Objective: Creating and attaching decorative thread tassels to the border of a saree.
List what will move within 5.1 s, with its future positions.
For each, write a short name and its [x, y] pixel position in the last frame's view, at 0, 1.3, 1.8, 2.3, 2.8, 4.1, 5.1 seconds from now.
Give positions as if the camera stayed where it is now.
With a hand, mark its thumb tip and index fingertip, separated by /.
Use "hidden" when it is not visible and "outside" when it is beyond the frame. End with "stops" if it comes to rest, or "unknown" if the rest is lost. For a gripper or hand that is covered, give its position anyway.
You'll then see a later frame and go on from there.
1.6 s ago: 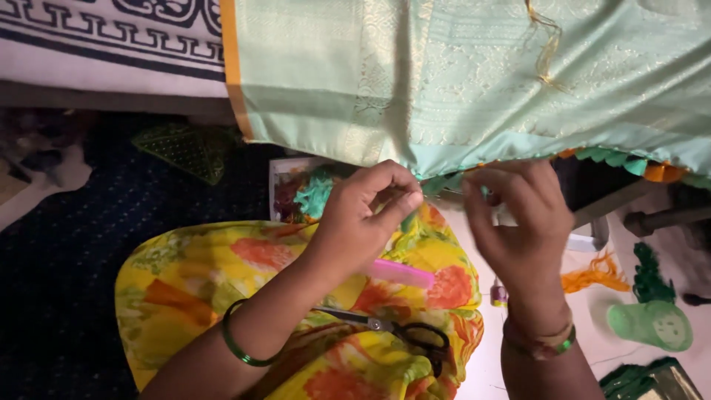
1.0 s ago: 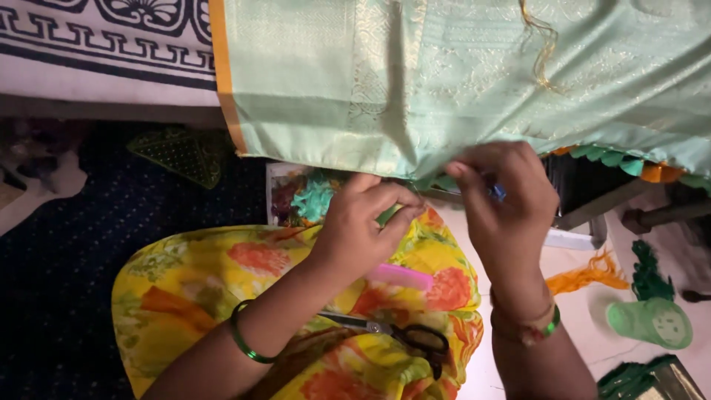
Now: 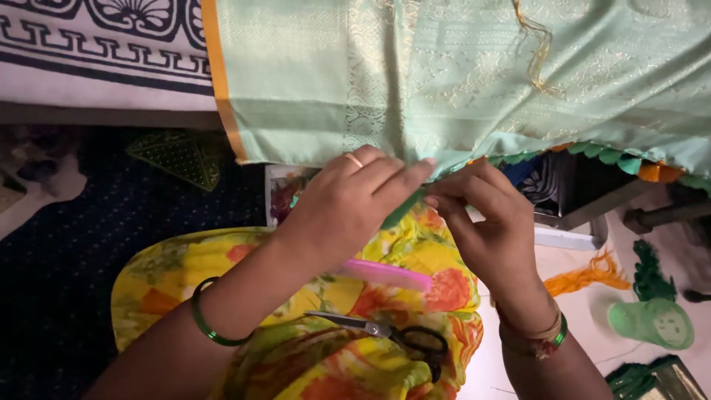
mint green thread bundle: [402, 209] [421, 183] [385, 204] [384, 197] [401, 206] [377, 220] [391, 210]
left hand: [390, 195]/[420, 169] [409, 186]/[404, 182] [396, 188]/[388, 178] [412, 204]/[405, 196] [388, 167]/[381, 168] [395, 189]/[385, 187] [391, 186]/[384, 185]
right hand: [432, 198]/[437, 190] [438, 179]/[439, 161] [418, 183]/[405, 168] [429, 207]/[429, 195] [440, 185]/[450, 187] [414, 185]/[417, 163] [443, 192]/[450, 191]

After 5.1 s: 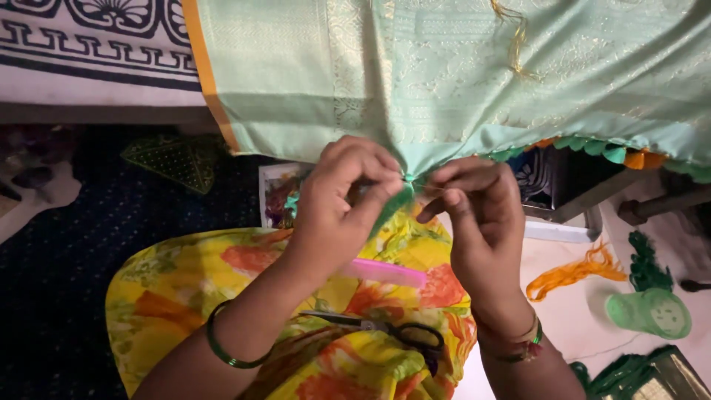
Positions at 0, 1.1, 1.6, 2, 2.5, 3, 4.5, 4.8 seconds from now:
black-handled scissors: [374, 326] [380, 333] [455, 336] [464, 267] [503, 248] [477, 216] [365, 322] [365, 322]
mint green thread bundle: [393, 207] [392, 218] [385, 225] [380, 231] [400, 186] [397, 192] [313, 292] [310, 242]
left hand: [394, 183]/[386, 182] [398, 176]/[391, 174] [394, 175]/[385, 176] [381, 187]/[375, 191] [409, 163]/[414, 148] [397, 182]/[396, 189] [305, 304]/[315, 309] [275, 256]/[285, 252]
right hand: [446, 189]/[453, 188] [437, 376]/[415, 340] [491, 375]/[479, 360] [502, 331]/[494, 317] [523, 318]/[547, 296] [495, 272]/[527, 230] [335, 268]/[317, 261] [361, 225]/[350, 218]

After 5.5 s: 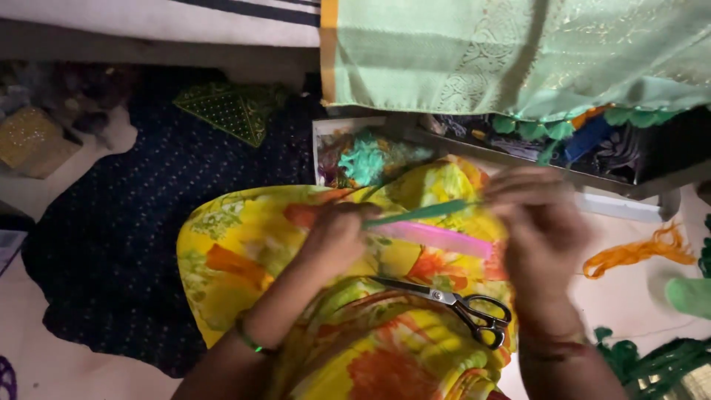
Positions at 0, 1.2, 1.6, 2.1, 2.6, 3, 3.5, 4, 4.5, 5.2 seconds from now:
mint green thread bundle: [420, 213] [437, 184] [454, 193] [446, 191] [438, 188] [432, 194] [438, 182] [439, 168] [448, 175] [449, 180]
mint green saree: [517, 56] [524, 27] [521, 29] [522, 25] [541, 13] [541, 14] [543, 18] [553, 10] stops
left hand: [362, 229]/[378, 212] [450, 154]/[454, 149] [453, 161]/[456, 140] [447, 161]/[445, 149] [407, 137]/[424, 139] [468, 114]/[480, 127] [449, 145]/[458, 174] [452, 141]/[464, 147] [454, 136]/[471, 139] [451, 142]/[474, 137]
right hand: [495, 207]/[498, 206] [475, 175]/[470, 177] [487, 175]/[478, 170] [478, 161]/[468, 165] [462, 167]/[446, 163] [465, 176]/[445, 166] [456, 171]/[459, 162] [500, 139]/[508, 129] [517, 119]/[529, 121] [530, 115]/[537, 118]

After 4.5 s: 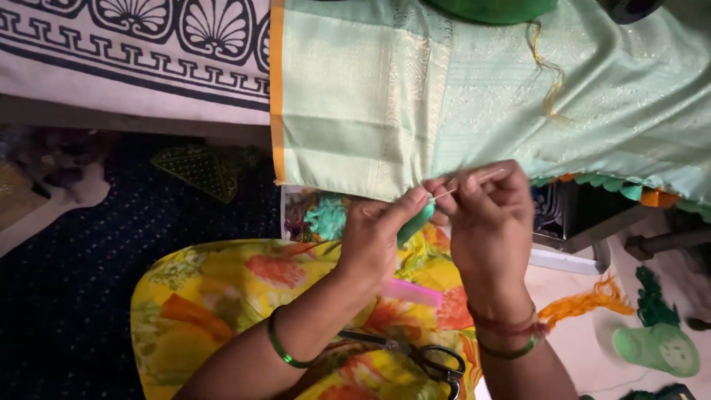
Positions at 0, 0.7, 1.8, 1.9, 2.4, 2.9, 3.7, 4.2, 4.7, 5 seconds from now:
pink comb: [410, 292] [410, 292] [410, 292] [410, 292] [410, 292] [410, 292] [410, 292] [410, 292] [376, 275] [443, 248]
mint green thread bundle: [414, 223] [416, 228] [422, 231] [424, 228] [482, 162] [505, 203] [408, 214] [435, 222] [403, 228] [410, 221]
sewing needle: [449, 191] [451, 193] [451, 191] [450, 190] [613, 109] hidden hidden hidden hidden hidden
mint green saree: [480, 102] [479, 104] [484, 100] [482, 100] [478, 100] [471, 109] [478, 96] [465, 139] [464, 119] [469, 119]
left hand: [418, 192]/[432, 194] [416, 197]/[434, 193] [427, 191]/[449, 194] [428, 183]/[451, 183] [418, 181]/[435, 197] [410, 213]/[418, 201] [401, 213]/[409, 215] [436, 203]/[433, 191] [423, 198]/[407, 218] [425, 199]/[415, 220]
right hand: [465, 180]/[474, 182] [474, 177]/[481, 180] [478, 178]/[483, 179] [471, 177]/[481, 179] [672, 110]/[632, 120] [695, 204]/[661, 206] [422, 191]/[411, 188] [450, 224]/[447, 216] [391, 296]/[382, 275] [475, 282]/[459, 245]

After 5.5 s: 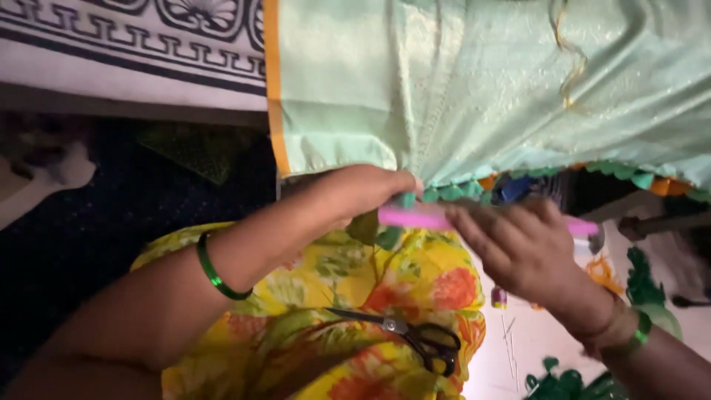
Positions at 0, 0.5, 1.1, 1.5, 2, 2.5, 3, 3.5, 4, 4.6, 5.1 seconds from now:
pink comb: [455, 220] [458, 258] [471, 201] [471, 205] [540, 282] [564, 252] [492, 236] [351, 303] [351, 303] [308, 297] [455, 224]
mint green thread bundle: [394, 226] [397, 217] [390, 213] [394, 223] [400, 223] [411, 231] [403, 219] [395, 205] [406, 219] [416, 191] [399, 192]
mint green saree: [478, 87] [479, 89] [469, 85] [472, 88] [481, 91] [490, 104] [472, 101] [456, 94] [453, 105] [443, 125] [489, 72]
left hand: [417, 182]/[414, 200] [414, 182]/[407, 202] [408, 181]/[395, 201] [410, 183]/[397, 205] [417, 192]/[381, 197] [421, 202]/[395, 209] [414, 193]/[413, 196] [397, 219]/[398, 222] [413, 193]/[410, 179] [431, 172]/[420, 185] [425, 161]/[425, 178]
right hand: [483, 240]/[455, 208] [474, 246]/[444, 238] [473, 216]/[450, 194] [481, 216]/[456, 195] [493, 265]/[493, 263] [536, 249]/[551, 237] [467, 248]/[468, 237] [415, 197]/[405, 188] [409, 227]/[407, 227] [342, 317]/[328, 291] [499, 219]/[480, 201]

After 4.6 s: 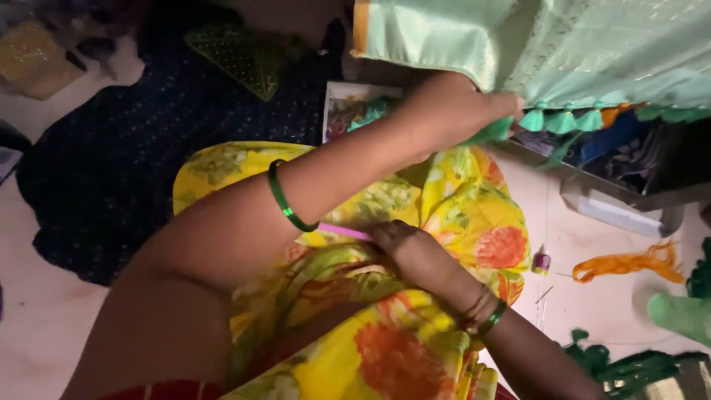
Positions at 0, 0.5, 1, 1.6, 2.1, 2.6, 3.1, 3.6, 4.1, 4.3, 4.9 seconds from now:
pink comb: [350, 232] [568, 157] [566, 158] [550, 144] [381, 275] [401, 251] stops
mint green thread bundle: [491, 131] [470, 130] [467, 144] [460, 142] [477, 143] [464, 138] [478, 160] [473, 125] [467, 133] [470, 129] [482, 118]
mint green saree: [544, 50] outside outside outside outside outside outside outside outside outside outside
left hand: [518, 108]/[495, 126] [513, 93]/[504, 117] [501, 99]/[487, 118] [495, 101]/[476, 122] [487, 120]/[490, 132] [466, 149]/[460, 149] [493, 114]/[496, 125] [484, 106]/[485, 108] [484, 109]/[487, 110] [495, 115]/[498, 117] [480, 93]/[488, 107]
right hand: [378, 260]/[367, 231] [598, 171]/[584, 145] [595, 160]/[569, 131] [583, 153]/[554, 123] [429, 283]/[418, 267] [494, 100]/[483, 103] [498, 148]/[485, 158] [684, 17]/[670, 16] [627, 113]/[626, 110] [524, 151]/[529, 142] outside

